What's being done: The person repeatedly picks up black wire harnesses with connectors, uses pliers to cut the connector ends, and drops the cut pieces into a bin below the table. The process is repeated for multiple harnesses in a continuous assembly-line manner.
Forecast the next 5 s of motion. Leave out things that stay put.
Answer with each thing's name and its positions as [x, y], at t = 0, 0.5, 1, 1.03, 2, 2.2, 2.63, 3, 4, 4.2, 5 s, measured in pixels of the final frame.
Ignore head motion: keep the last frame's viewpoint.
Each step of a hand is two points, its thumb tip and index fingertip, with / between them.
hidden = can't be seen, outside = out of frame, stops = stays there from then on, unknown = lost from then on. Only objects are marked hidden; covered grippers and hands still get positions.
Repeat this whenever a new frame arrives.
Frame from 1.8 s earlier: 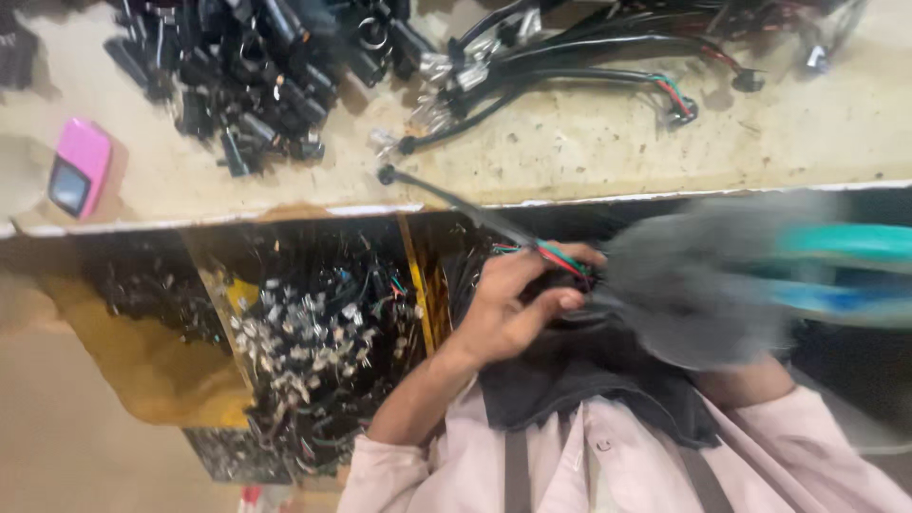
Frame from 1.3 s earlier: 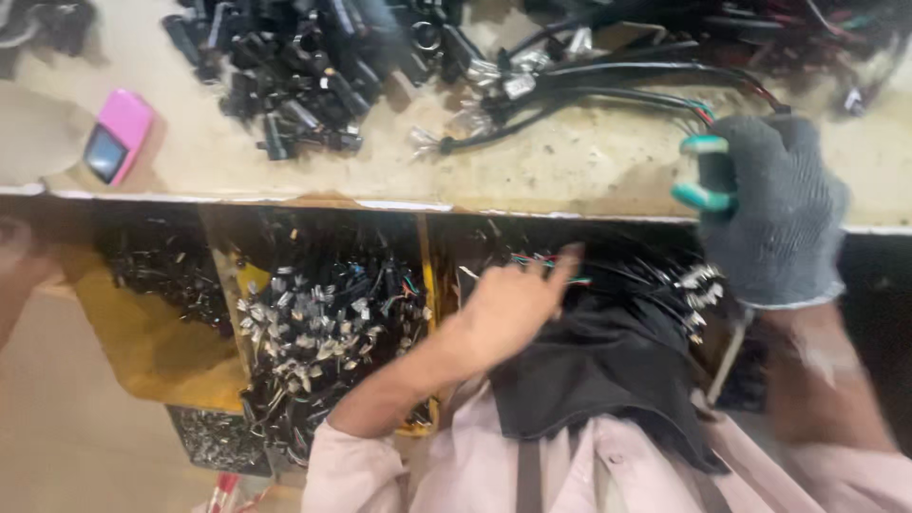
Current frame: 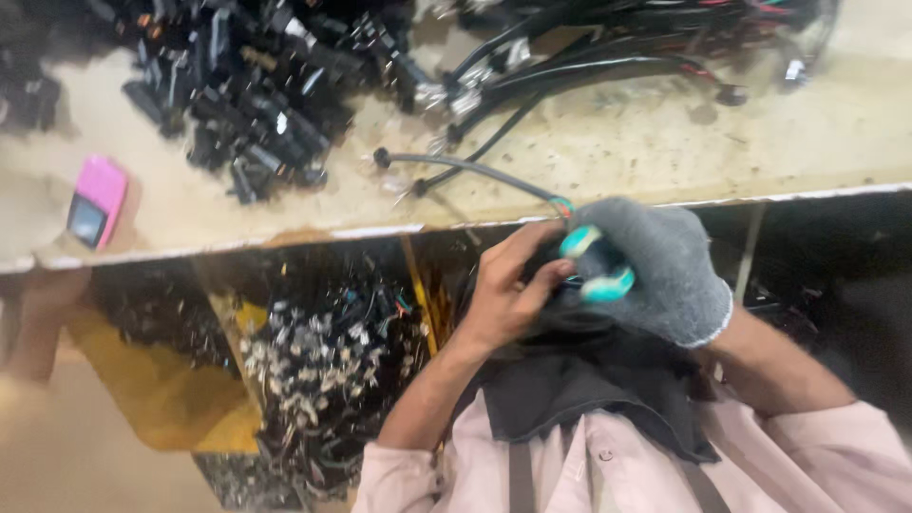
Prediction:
teal-handled pliers: [596, 266] [619, 281] [850, 271] [867, 277] [697, 193] [698, 170] [658, 293] [818, 271] [628, 209] [618, 186] [848, 259]
black wire harness: [477, 168] [485, 200] [478, 206] [485, 213] [605, 258] hidden hidden hidden hidden hidden hidden
black wire harness: [598, 66] [598, 66] [598, 66] [598, 66] [606, 128] [612, 117] [483, 212] [506, 214] [605, 273] hidden hidden
black wire harness: hidden hidden hidden hidden hidden hidden hidden hidden [534, 134] [528, 130] [488, 206]
black key switch barrel: [549, 256] [568, 275] [567, 278] [573, 285] [529, 292] hidden hidden hidden hidden hidden hidden
black key switch barrel: hidden hidden hidden hidden [331, 97] [558, 238] [575, 273] [578, 287] [523, 297] hidden hidden
black key switch barrel: hidden hidden hidden hidden hidden hidden hidden hidden [478, 232] [564, 252] [564, 280]
left hand: [570, 264]/[560, 227] [584, 281]/[575, 247] [586, 296]/[581, 262] [586, 301]/[582, 266] [353, 146]/[358, 91] [550, 247]/[573, 202] [589, 272]/[601, 246] [590, 299]/[592, 272] [507, 250]/[488, 200] [562, 261]/[579, 234] [575, 289]/[578, 261]
right hand: [579, 285]/[594, 235] [605, 275]/[604, 243] [640, 296]/[662, 291] [658, 295]/[676, 294] [688, 170]/[724, 157] [690, 183]/[727, 159] [619, 300]/[620, 276] [713, 285]/[717, 285] [645, 191]/[650, 184] [634, 180]/[642, 150] [646, 291]/[672, 283]

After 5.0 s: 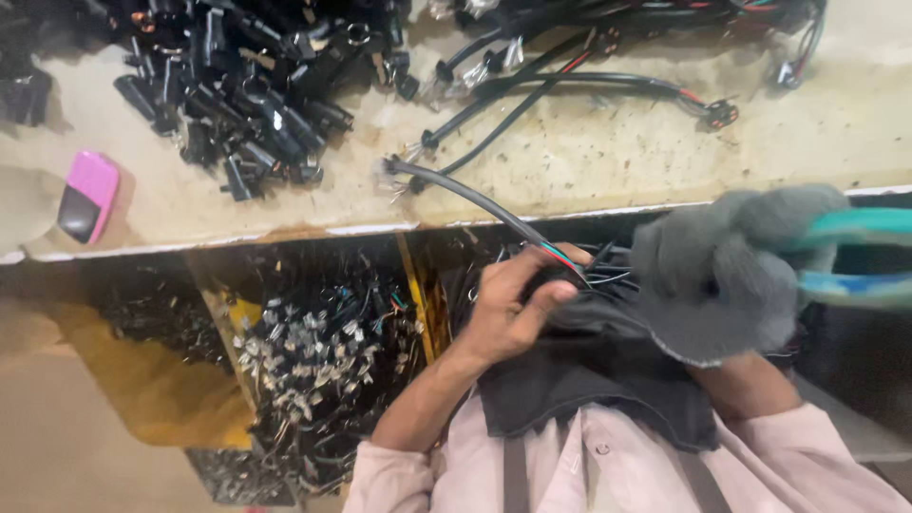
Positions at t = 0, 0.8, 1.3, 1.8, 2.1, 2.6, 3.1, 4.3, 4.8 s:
teal-handled pliers: [834, 256] [659, 185] [716, 201] [613, 280] [640, 231] [755, 194] [599, 156] [636, 249] [795, 211]
black wire harness: [484, 204] [609, 265] hidden hidden hidden hidden hidden hidden hidden
black wire harness: [584, 78] [586, 87] [593, 124] [491, 166] [496, 169] [504, 195] [614, 277] hidden hidden
black wire harness: [499, 128] [499, 128] [499, 128] [499, 128] [499, 128] [499, 128] [517, 170] [485, 208] [487, 223]
black key switch barrel: [559, 278] [515, 306] hidden hidden hidden hidden hidden hidden hidden
black key switch barrel: hidden hidden [560, 260] [554, 270] [565, 270] [563, 308] [509, 310] hidden hidden
black key switch barrel: hidden hidden hidden hidden hidden hidden hidden [566, 257] [557, 290]
left hand: [569, 286]/[572, 258] [376, 68]/[357, 53] [579, 276]/[583, 243] [573, 271]/[572, 235] [580, 279]/[576, 245] [590, 327]/[568, 254] [425, 127]/[425, 95] [575, 263]/[578, 234] [573, 313]/[567, 239]
right hand: [639, 287]/[664, 280] [675, 161]/[680, 149] [632, 221]/[637, 189] [582, 257]/[592, 242] [598, 263]/[599, 246] [660, 241]/[663, 228] [612, 147]/[604, 117] [598, 271]/[606, 249] [722, 234]/[719, 243]

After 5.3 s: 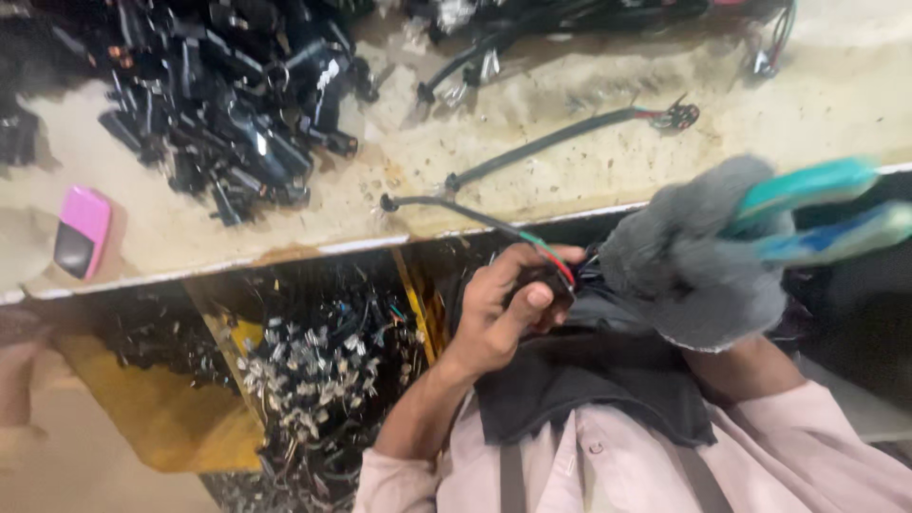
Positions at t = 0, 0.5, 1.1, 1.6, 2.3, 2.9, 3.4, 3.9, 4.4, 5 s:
teal-handled pliers: [791, 218] [640, 272] [636, 182] [656, 170] [671, 134] [627, 224] [879, 236] [878, 164] outside outside
black wire harness: [477, 215] [477, 223] [496, 268] [595, 274] [633, 283] hidden hidden hidden hidden hidden
black wire harness: [556, 138] [556, 138] [556, 138] [540, 151] [529, 132] [458, 211] [469, 219] [503, 232] [616, 265] hidden
black key switch barrel: [549, 282] [543, 290] [568, 343] [510, 348] [525, 348] [525, 348] hidden hidden hidden hidden
black key switch barrel: hidden hidden hidden hidden [558, 250] [556, 254] [563, 271] [586, 308] [522, 330] [507, 322]
left hand: [544, 283]/[563, 262] [545, 292]/[567, 265] [575, 335]/[574, 315] [472, 296]/[494, 268] [560, 263]/[573, 230] [564, 263]/[570, 237] [568, 288]/[579, 264] [585, 330]/[610, 286] [530, 290]/[538, 227] [239, 99]/[181, 92]
right hand: [701, 256]/[706, 233] [689, 267]/[684, 247] [648, 241]/[640, 199] [664, 168]/[654, 135] [634, 166]/[638, 148] [574, 285]/[574, 261] [696, 251]/[685, 244] [744, 246]/[728, 232] outside outside

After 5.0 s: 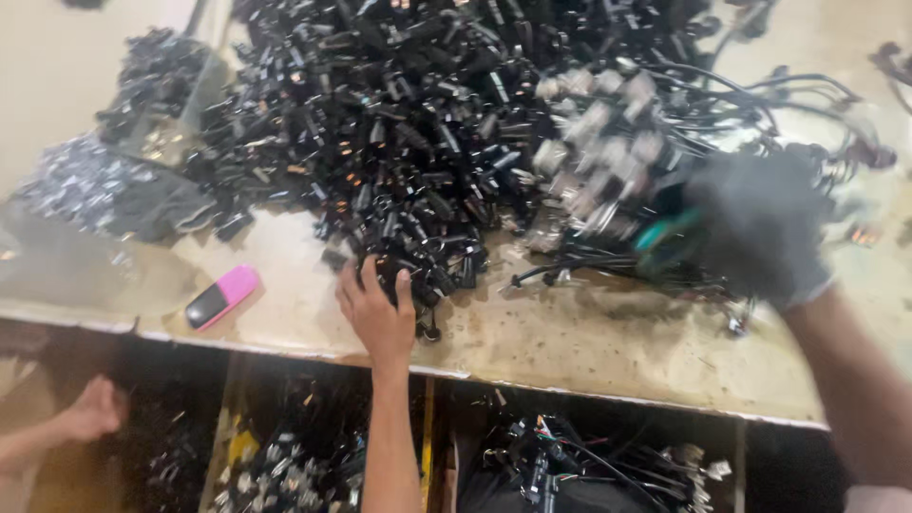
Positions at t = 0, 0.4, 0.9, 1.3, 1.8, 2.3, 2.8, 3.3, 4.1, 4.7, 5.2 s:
teal-handled pliers: [667, 239] [592, 302] [636, 314] [648, 295] [646, 297] [644, 298] [642, 300] [618, 301] [615, 316] [624, 317] [630, 323]
bundle of black wire harnesses: [684, 157] [652, 197] stops
handful of small reddish and pale bits: hidden hidden hidden [160, 474] [160, 474] [202, 480] [272, 490] hidden hidden hidden hidden
left hand: [407, 260]/[372, 246] [424, 249]/[392, 237] [251, 430]/[213, 427] [189, 464]/[200, 399] [133, 467]/[116, 427] [189, 454]/[176, 415] [316, 418]/[344, 348] unknown
right hand: [672, 225]/[686, 210] [635, 288]/[629, 285] [613, 301]/[622, 289] [629, 297]/[636, 291] [601, 337]/[602, 332] [629, 300]/[622, 296] [638, 307]/[655, 293] [626, 305]/[634, 280] [616, 301]/[634, 290] [619, 303]/[641, 299] [629, 310]/[648, 301]

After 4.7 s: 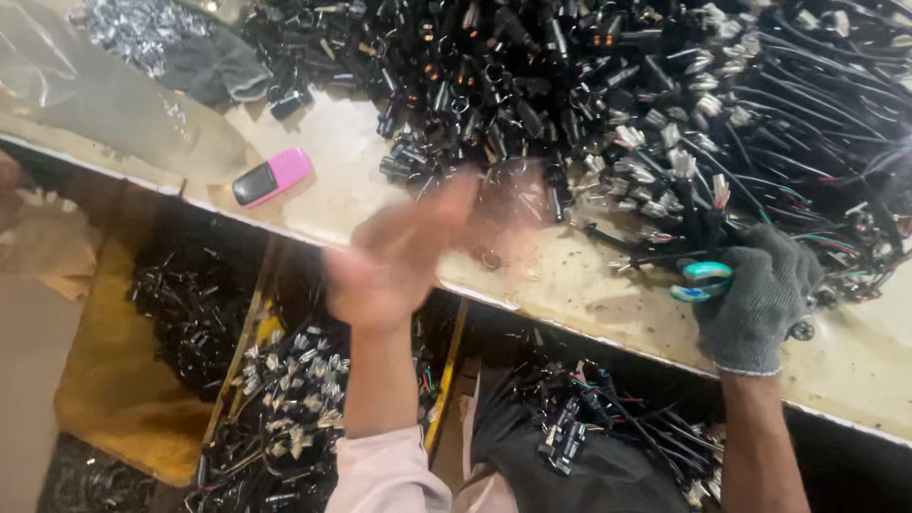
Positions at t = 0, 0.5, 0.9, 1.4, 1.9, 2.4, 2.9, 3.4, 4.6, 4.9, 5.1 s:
teal-handled pliers: [703, 281] [702, 288] [713, 291] [718, 309] outside [745, 400] [690, 371] [646, 469] [769, 308] [702, 371] [688, 368]
black wire harness: hidden hidden hidden hidden hidden [681, 299] [692, 270] [672, 293] [648, 437] stops
black wire harness: hidden hidden hidden hidden hidden hidden hidden hidden [692, 271] [653, 300] [652, 305]
black key switch barrel: hidden hidden outside [484, 63] [534, 287] [616, 382] [639, 375] [634, 391] [571, 422] [571, 437] [571, 437]
left hand: [409, 284]/[474, 187] outside outside [480, 85]/[488, 62] [530, 309]/[512, 270] [629, 382]/[623, 392] [634, 382]/[643, 389] [648, 413]/[655, 387] [557, 442]/[582, 410] [530, 249]/[557, 240] [582, 315]/[579, 282]
right hand: [699, 264]/[730, 264] [704, 275]/[732, 269] [707, 279]/[735, 273] [711, 280]/[748, 274] [838, 343]/[867, 322] [758, 404]/[770, 374] [700, 372]/[721, 350] [650, 436]/[647, 417] [780, 330]/[799, 313] [713, 367]/[728, 364] [707, 385]/[720, 369]

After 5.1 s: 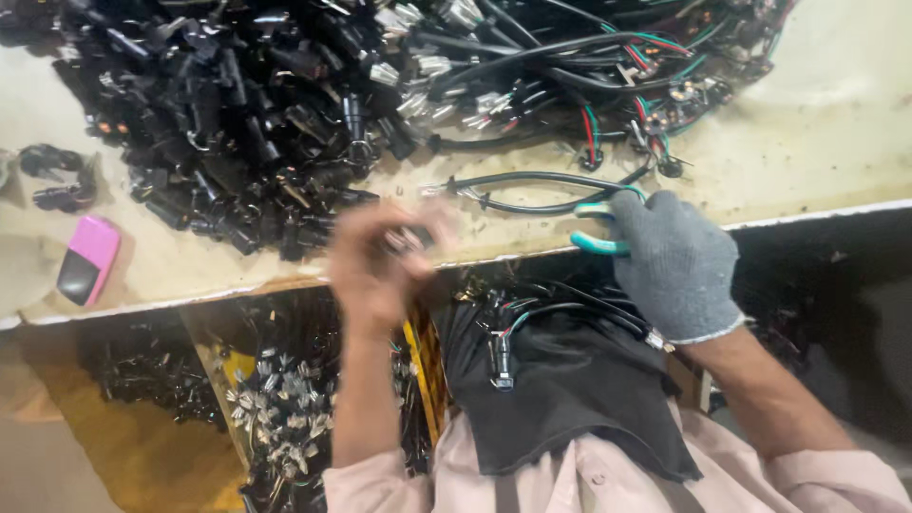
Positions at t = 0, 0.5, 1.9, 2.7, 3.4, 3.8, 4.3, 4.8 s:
teal-handled pliers: [600, 227] [659, 214] [674, 209] [558, 224] [715, 281] [690, 203] [615, 136] [585, 215]
black wire harness: [542, 177] [517, 185] [494, 258] [578, 309] hidden hidden hidden hidden
black wire harness: hidden hidden hidden [539, 115] [524, 176] [522, 198] [636, 346] [586, 320]
black wire harness: hidden hidden hidden hidden hidden hidden [550, 56] [525, 120]
black key switch barrel: [403, 242] [530, 287] [561, 317] [491, 341] hidden hidden hidden hidden
black key switch barrel: hidden hidden hidden [456, 238] [527, 282] [524, 298] [511, 324] [500, 347]
left hand: [444, 251]/[428, 214] [548, 298]/[554, 271] [556, 353]/[565, 285] [451, 253]/[467, 211] [546, 287]/[550, 265] [530, 306]/[536, 279] [533, 336]/[544, 294] [398, 117]/[358, 112]
right hand: [624, 235]/[629, 215] [610, 244]/[615, 218] [615, 239]/[616, 234] [590, 225]/[595, 205] [626, 271]/[632, 268] [627, 237]/[637, 239] [586, 127]/[580, 96] [594, 207]/[607, 192]

